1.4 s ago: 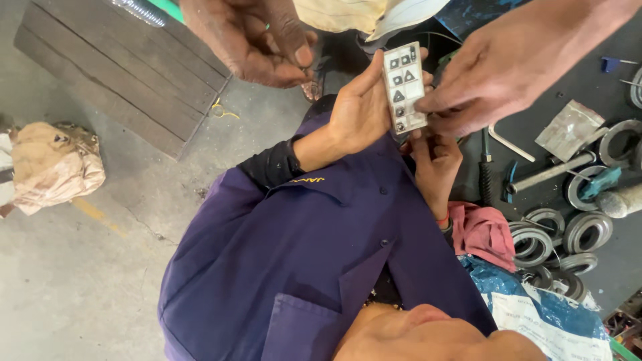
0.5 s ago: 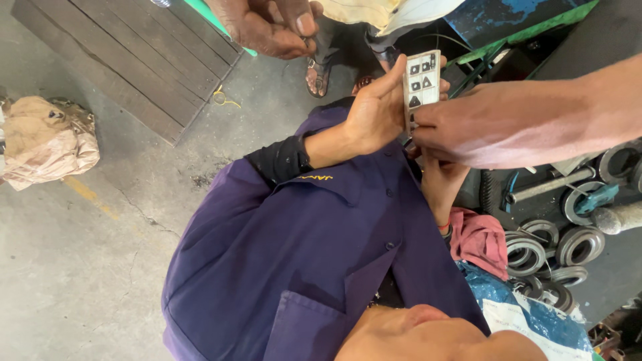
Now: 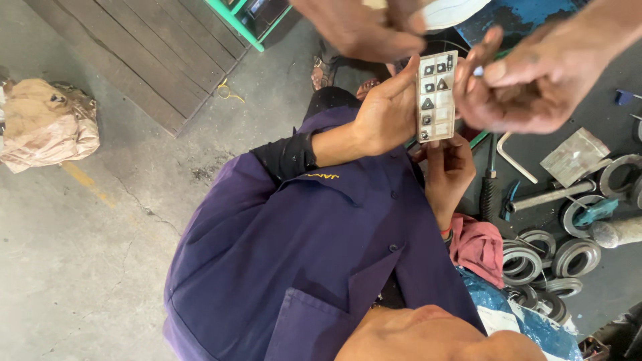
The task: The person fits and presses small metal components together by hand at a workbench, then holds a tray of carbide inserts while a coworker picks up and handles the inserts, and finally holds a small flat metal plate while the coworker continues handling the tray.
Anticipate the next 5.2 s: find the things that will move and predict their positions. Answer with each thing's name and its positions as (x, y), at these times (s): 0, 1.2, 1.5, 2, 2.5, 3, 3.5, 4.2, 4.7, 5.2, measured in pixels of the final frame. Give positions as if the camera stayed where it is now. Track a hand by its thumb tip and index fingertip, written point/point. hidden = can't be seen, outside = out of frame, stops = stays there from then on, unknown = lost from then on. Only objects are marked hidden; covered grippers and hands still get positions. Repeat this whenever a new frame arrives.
white tray of carbide inserts: (436, 97) (430, 100) (430, 98) (429, 100) (427, 100) (427, 100) (429, 101) (425, 104) stops
left hand: (411, 58)/(458, 66) (406, 58)/(455, 67) (406, 56)/(455, 66) (404, 56)/(453, 67) (404, 58)/(452, 67) (402, 57)/(446, 73) (406, 58)/(454, 68) (401, 60)/(450, 70) stops

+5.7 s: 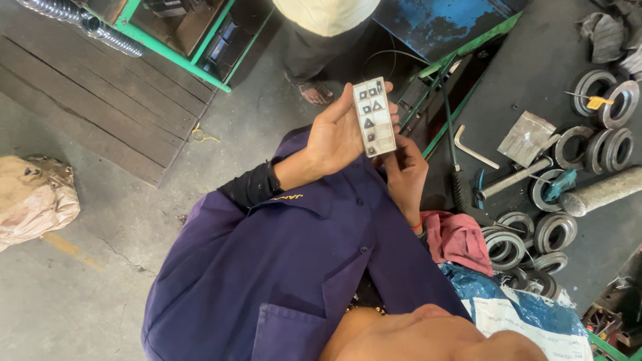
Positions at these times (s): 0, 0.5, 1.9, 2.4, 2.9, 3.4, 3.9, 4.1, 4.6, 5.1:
white tray of carbide inserts: (374, 117) (375, 116) (358, 123) (366, 112) (380, 111) (376, 113) stops
small dark square carbide insert: (514, 109) (514, 109) (514, 109) (526, 110) (568, 124) (559, 156) (555, 163) (553, 163) (549, 165) (550, 174)
left hand: (345, 82)/(390, 85) (346, 81)/(391, 84) (330, 91)/(372, 93) (337, 80)/(380, 82) (354, 77)/(395, 82) (349, 79)/(391, 85) stops
right hand: (386, 147)/(384, 139) (386, 146)/(384, 138) (521, 96)/(545, 88) (541, 79)/(551, 80) (573, 118)/(595, 107) (547, 159)/(575, 155) (544, 163)/(580, 163) (544, 161)/(592, 164) (544, 162)/(596, 168) (546, 171)/(594, 180)

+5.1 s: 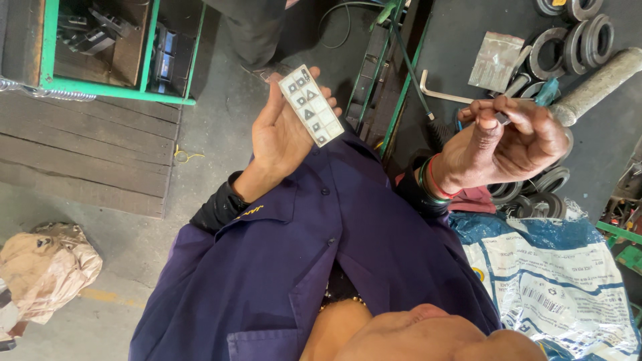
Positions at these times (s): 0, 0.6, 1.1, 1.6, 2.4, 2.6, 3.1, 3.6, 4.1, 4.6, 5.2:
white tray of carbide inserts: (311, 105) (310, 102) (310, 98) (310, 97) (309, 98) (309, 99) (309, 99) (318, 92) (314, 93) (318, 91) (323, 91)
small dark square carbide insert: (502, 117) (509, 127) (510, 135) (507, 141) (504, 143) (503, 148) (485, 136) (330, 94) (321, 94) (326, 95) hidden
left hand: (269, 82)/(314, 70) (268, 78)/(314, 66) (268, 73)/(315, 61) (268, 73)/(315, 61) (268, 74)/(314, 62) (268, 75)/(313, 63) (265, 76)/(313, 62) (276, 69)/(321, 55) (272, 70)/(318, 57) (276, 69)/(321, 53) (301, 87)/(301, 53)
right hand: (492, 119)/(543, 115) (491, 137)/(528, 123) (504, 150)/(520, 129) (500, 153)/(516, 129) (499, 154)/(512, 133) (496, 149)/(514, 138) (473, 136)/(488, 124) (331, 102)/(335, 87) (324, 102)/(323, 87) (330, 99)/(334, 80) (332, 97)/(331, 91)

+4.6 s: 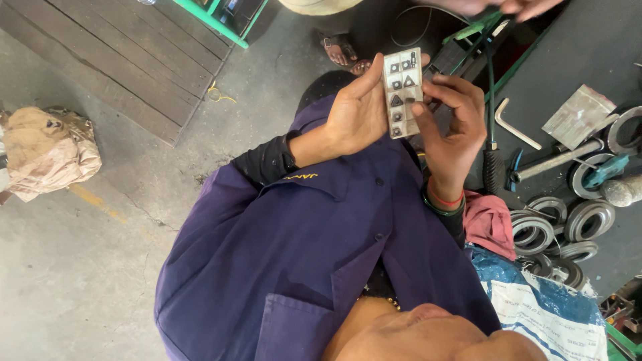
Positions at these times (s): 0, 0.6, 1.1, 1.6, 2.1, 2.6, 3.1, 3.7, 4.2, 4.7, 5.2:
white tray of carbide inserts: (403, 93) (413, 94) (406, 118) (378, 100) (396, 118) (373, 121) (374, 120) (379, 120) (377, 128) (375, 131) (378, 138)
small dark square carbide insert: (410, 100) hidden hidden (390, 98) (406, 123) (387, 133) (387, 131) (389, 129) (391, 141) (394, 152) (394, 159)
left hand: (374, 55)/(423, 57) (395, 83)/(406, 50) (378, 71)/(419, 77) (360, 66)/(401, 73) (387, 75)/(428, 96) (366, 83)/(408, 101) (366, 81)/(409, 99) (367, 80)/(411, 97) (375, 90)/(413, 115) (388, 101)/(421, 132) (398, 110)/(411, 144)
right hand: (413, 105)/(428, 89) (416, 105)/(421, 99) (448, 117)/(459, 112) (543, 218)/(545, 216) (445, 171)/(454, 167) (381, 148)/(393, 136) (384, 148)/(394, 138) (395, 151)/(408, 140) (490, 235)/(498, 234) (447, 293)/(446, 291) (372, 261)/(390, 270)

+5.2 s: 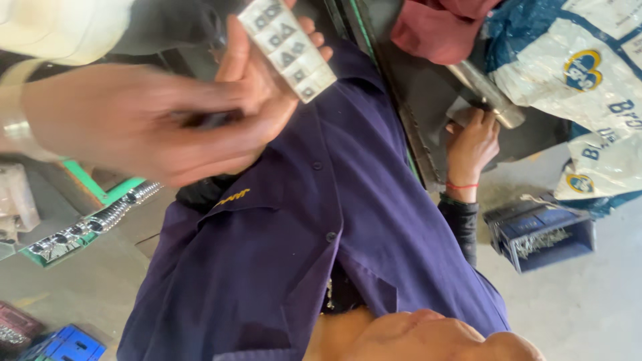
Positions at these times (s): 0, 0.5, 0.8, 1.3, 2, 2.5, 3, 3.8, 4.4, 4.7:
white tray of carbide inserts: (287, 48) (229, 25) outside stops
small flat gray rectangular plate: (462, 110) (415, 113) (334, 80) (290, 61) (300, 49) (296, 47) (295, 58) (307, 50) (323, 33) (330, 23)
left hand: (232, 19)/(290, 16) (196, 25)/outside (177, 50)/(238, 22) (174, 79)/(207, 60) (176, 60)/(208, 41) (177, 57)/(206, 39) (194, 45)/(228, 39) (214, 39)/(250, 30) (224, 32)/(261, 14) (225, 32)/(261, 9)
right hand: (446, 119)/(471, 103) (434, 82)/(439, 86) (366, 66)/(366, 44) (326, 49)/(323, 24) (328, 34)/(326, 14) (327, 20)/(325, 5) (326, 29)/(323, 16) (334, 33)/(330, 23) (350, 19)/(345, 6) (356, 7)/outside

